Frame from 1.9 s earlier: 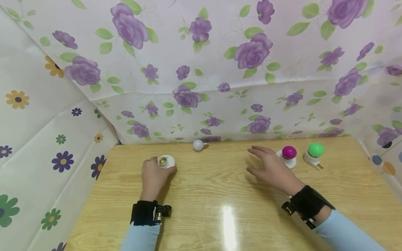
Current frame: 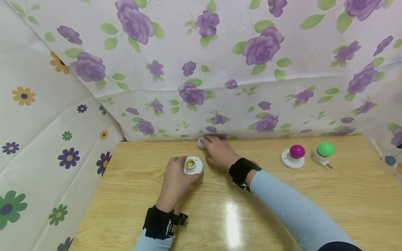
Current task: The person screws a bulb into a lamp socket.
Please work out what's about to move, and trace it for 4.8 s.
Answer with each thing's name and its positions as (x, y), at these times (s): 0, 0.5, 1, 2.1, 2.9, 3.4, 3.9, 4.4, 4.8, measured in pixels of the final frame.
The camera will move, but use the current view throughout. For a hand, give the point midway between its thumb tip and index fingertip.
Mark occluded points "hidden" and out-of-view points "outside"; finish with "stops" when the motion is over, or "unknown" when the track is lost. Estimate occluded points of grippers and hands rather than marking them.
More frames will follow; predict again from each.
white round lamp socket: (193, 165) (192, 166) (193, 164) (210, 162) (223, 162) (225, 164) stops
white light bulb: (202, 143) (203, 149) (209, 153) (233, 143) (228, 150) (227, 153) (229, 155) stops
left hand: (192, 164) (191, 164) (192, 163) (209, 160) (223, 161) (226, 160) (228, 161) stops
right hand: (202, 147) (201, 148) (207, 153) (226, 143) (224, 148) (223, 152) (225, 154) stops

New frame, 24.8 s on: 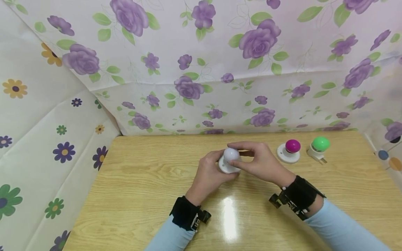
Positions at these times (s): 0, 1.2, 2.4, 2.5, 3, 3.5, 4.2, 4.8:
white round lamp socket: (229, 165) (229, 164) (229, 165) (229, 165) (229, 166) (229, 165) (226, 160) (224, 158)
white light bulb: (231, 155) (232, 155) (232, 158) (231, 157) (232, 158) (231, 157) (226, 152) (223, 150)
left hand: (231, 161) (230, 161) (230, 163) (229, 163) (230, 164) (229, 163) (224, 159) (222, 158)

